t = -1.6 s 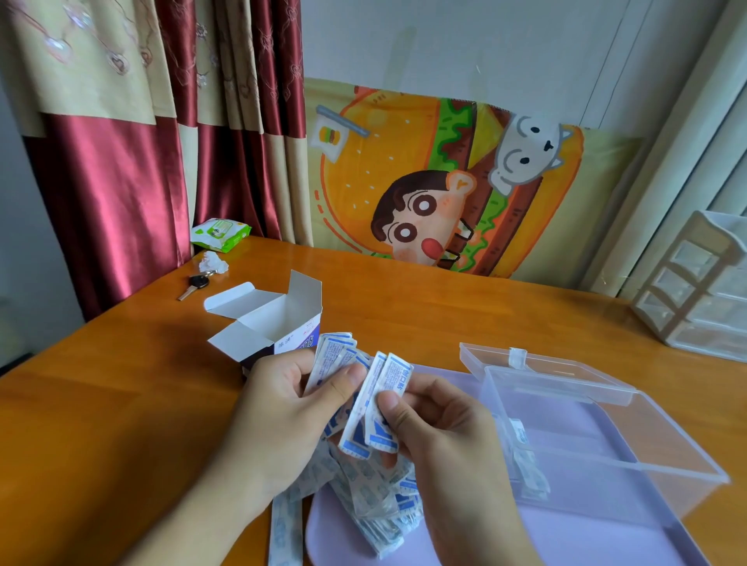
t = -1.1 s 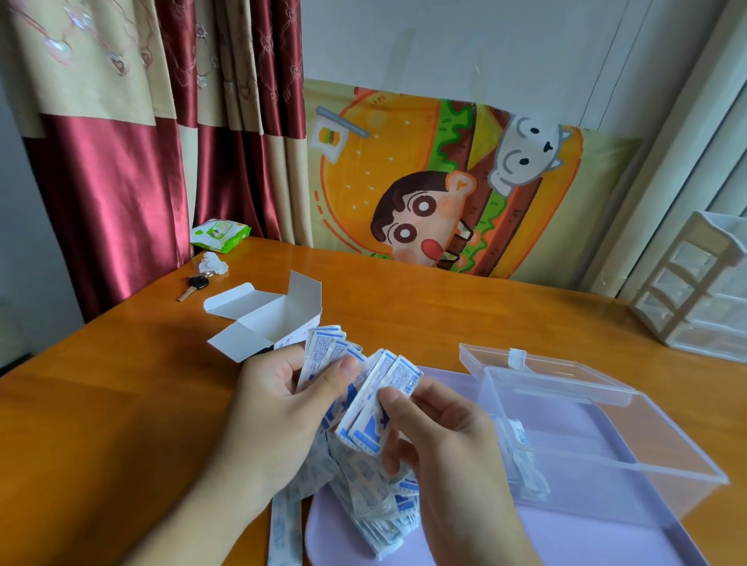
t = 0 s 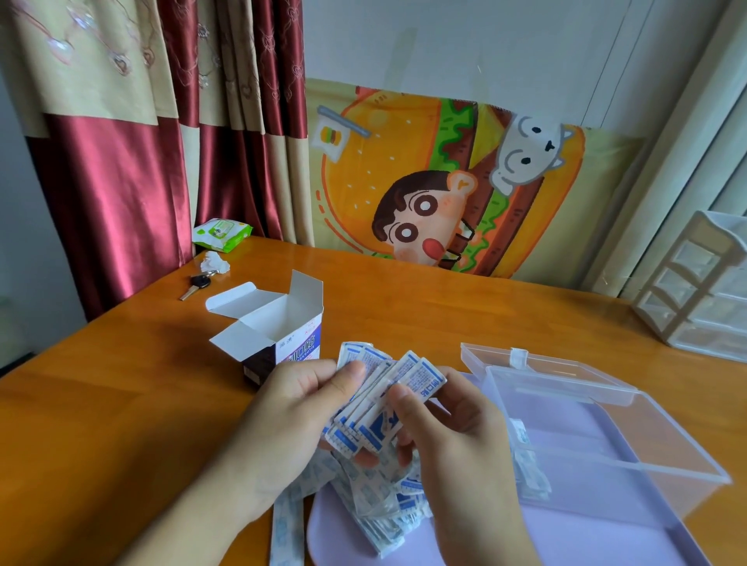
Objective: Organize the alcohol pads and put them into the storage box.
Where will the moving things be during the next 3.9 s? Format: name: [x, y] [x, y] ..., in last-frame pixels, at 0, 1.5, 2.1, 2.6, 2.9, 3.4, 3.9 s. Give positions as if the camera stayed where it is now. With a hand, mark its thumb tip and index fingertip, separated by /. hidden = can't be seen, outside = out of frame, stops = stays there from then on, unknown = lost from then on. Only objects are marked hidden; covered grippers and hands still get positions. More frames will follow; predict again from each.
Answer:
stack of blue-and-white alcohol pads: [373, 397] [330, 406] [306, 370] [338, 397] [350, 407] [349, 430] [342, 395]
bunch of pale patterned alcohol pads: [362, 484] [362, 484] [362, 484] [368, 468] [359, 476] hidden hidden
left hand: [363, 365]/[383, 393] [354, 379]/[363, 384] [321, 353]/[336, 365] [365, 404]/[353, 420] [380, 419]/[384, 419] [372, 438]/[358, 445] [368, 394]/[371, 409]
right hand: [394, 388]/[389, 394] [332, 471]/[349, 342] [428, 481]/[393, 457] [432, 473]/[389, 415] [438, 479]/[382, 447] [412, 451]/[407, 432] [428, 417]/[428, 384]

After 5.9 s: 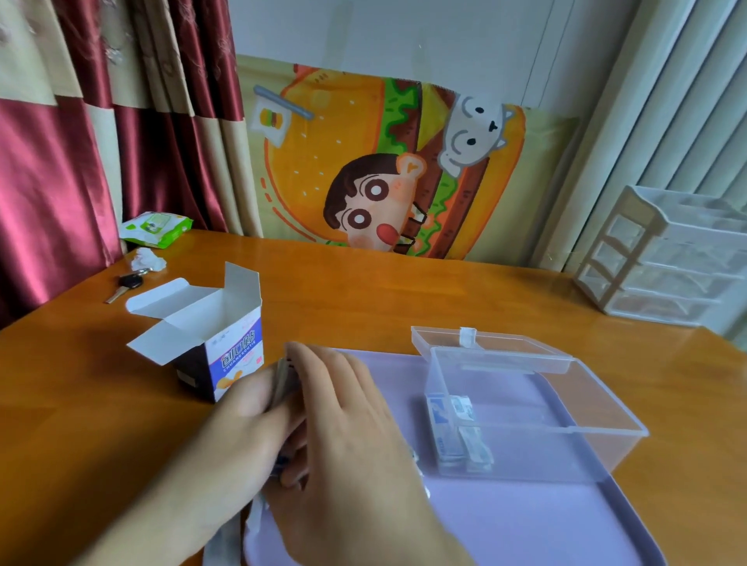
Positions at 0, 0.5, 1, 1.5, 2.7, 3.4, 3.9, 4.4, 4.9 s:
stack of blue-and-white alcohol pads: [284, 397] [275, 406] [449, 336] [511, 424] hidden [487, 433] stops
bunch of pale patterned alcohol pads: hidden hidden hidden hidden [224, 443] [267, 423] [302, 376] [315, 369] [296, 366]
right hand: [284, 466]/[286, 341] [305, 389]/[300, 391] [440, 338]/[458, 361] [507, 403]/[537, 421] [329, 415]/[313, 410] [299, 397]/[292, 407] [327, 358]/[327, 366] [348, 357]/[344, 382] [308, 371]/[308, 395]

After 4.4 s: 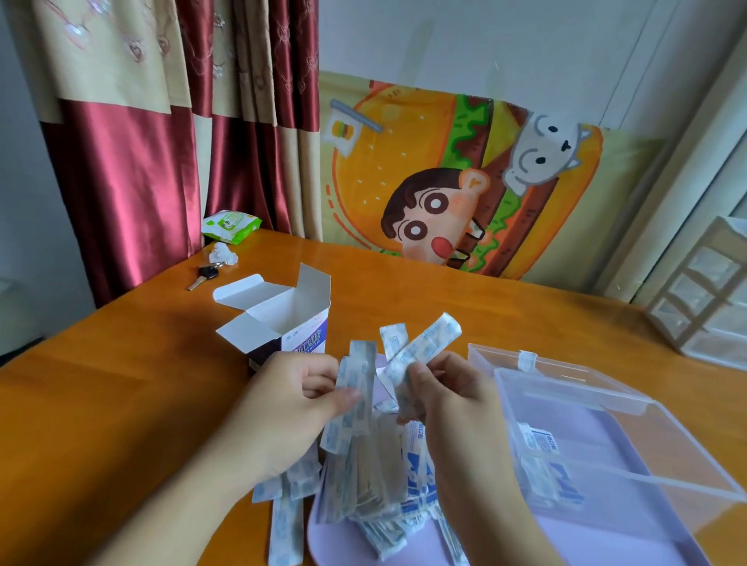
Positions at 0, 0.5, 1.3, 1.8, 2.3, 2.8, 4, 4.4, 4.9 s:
bunch of pale patterned alcohol pads: [385, 376] [369, 371] [371, 369] [367, 371] [370, 365] [372, 374] [364, 367] [346, 383] [277, 335]
left hand: [360, 392]/[358, 405] [348, 374]/[359, 375] [341, 358]/[363, 355] [351, 376]/[366, 357] [342, 369]/[358, 354] [359, 358]/[370, 374] [372, 360]/[375, 380] [363, 378]/[380, 377] [283, 324]/[300, 342]
right hand: [414, 368]/[410, 392] [379, 377]/[378, 400] [386, 384]/[384, 405] [381, 390]/[374, 409] [392, 377]/[389, 402] [378, 383]/[375, 410] [376, 383]/[374, 403] [317, 453]/[364, 325] [303, 500]/[293, 425]

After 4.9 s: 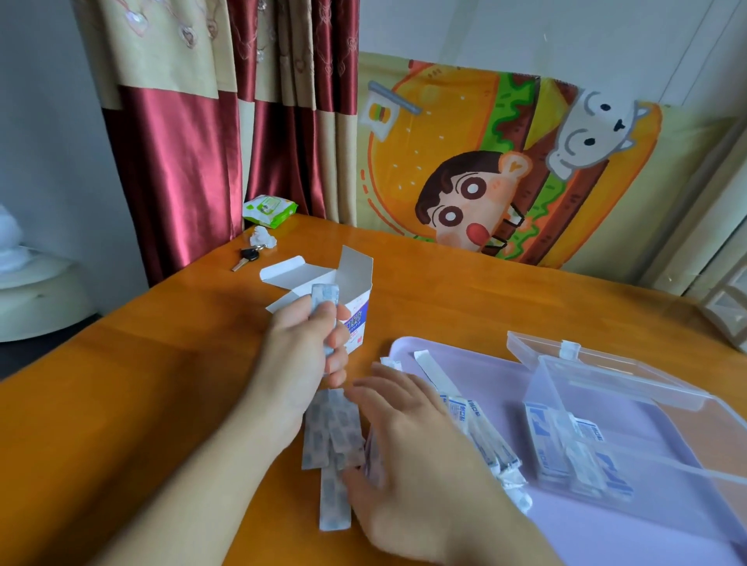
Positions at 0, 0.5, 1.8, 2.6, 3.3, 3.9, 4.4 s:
bunch of pale patterned alcohol pads: [326, 313] [324, 309] [397, 343] [409, 344] [406, 341] [404, 348] [408, 352]
left hand: [330, 303]/[347, 320] [330, 300]/[346, 317] [415, 346]/[414, 363] [417, 348]/[392, 366] [395, 343]/[390, 352] [407, 352]/[402, 360] [410, 341]/[394, 370]
right hand: [352, 469]/[340, 400] [411, 405]/[401, 418] [406, 373]/[413, 371] [421, 369]/[406, 357] [430, 357]/[417, 353] [419, 367]/[406, 376] [419, 367]/[404, 376]

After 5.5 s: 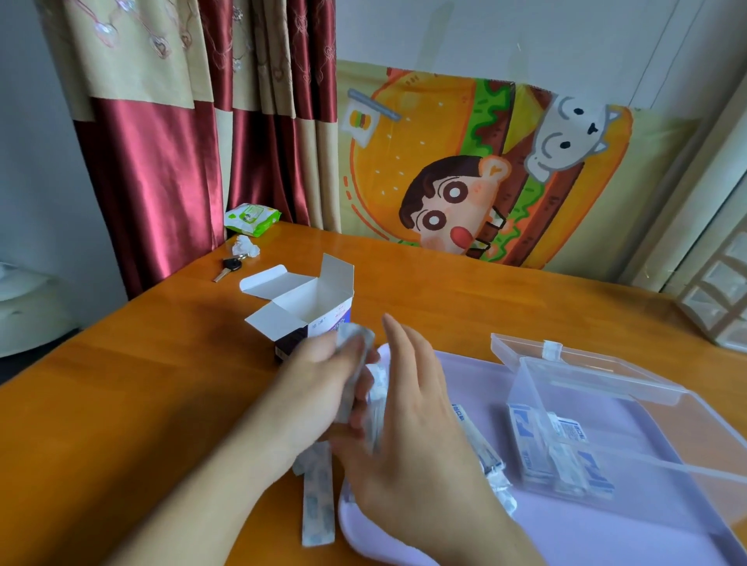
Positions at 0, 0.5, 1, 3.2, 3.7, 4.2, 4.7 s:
bunch of pale patterned alcohol pads: [351, 368] [287, 312] [280, 307] [344, 395] [344, 371] [352, 384] [331, 357]
left hand: [364, 333]/[379, 357] [291, 296]/[314, 316] [287, 293]/[306, 310] [361, 331]/[387, 352] [375, 349]/[374, 361] [379, 321]/[365, 354] [342, 330]/[354, 349]
right hand: [340, 425]/[379, 321] [314, 518]/[304, 473] [336, 403]/[342, 420] [334, 421]/[325, 354] [309, 452]/[366, 315] [352, 443]/[369, 318] [346, 425]/[375, 381]

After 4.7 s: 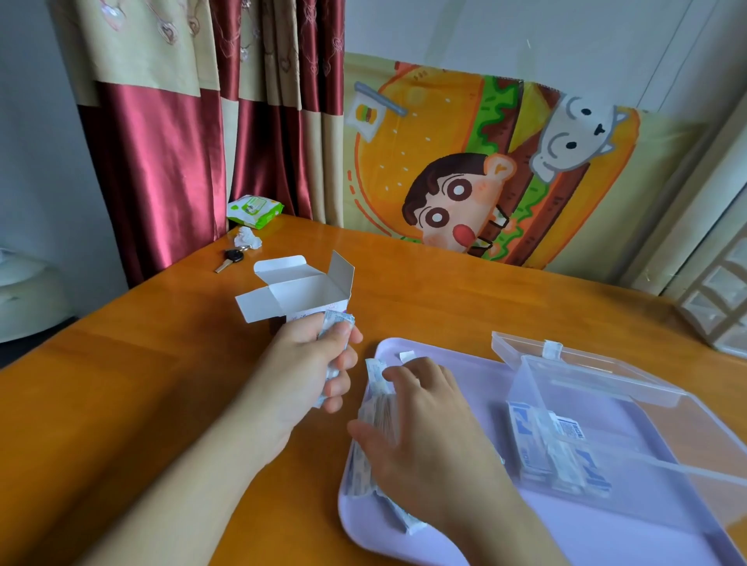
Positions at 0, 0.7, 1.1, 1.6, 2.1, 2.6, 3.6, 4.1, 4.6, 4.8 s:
bunch of pale patterned alcohol pads: [334, 350] [337, 353] [337, 355] [363, 357] [487, 358] [645, 453] [625, 472] stops
left hand: [346, 324]/[357, 343] [355, 328]/[362, 347] [355, 327]/[363, 345] [371, 329]/[392, 338] [370, 323]/[414, 321] [414, 389]/[410, 367] [422, 393]/[411, 370] [378, 360]/[396, 367] [401, 444]/[383, 406] [396, 434]/[372, 405]
right hand: [348, 418]/[377, 375] [371, 411]/[376, 401] [380, 383]/[387, 393] [374, 364]/[387, 362] [486, 356]/[482, 367] [626, 422]/[647, 442] [603, 432]/[626, 436] [665, 400]/[671, 418] [445, 396]/[430, 401] [436, 368]/[424, 377]

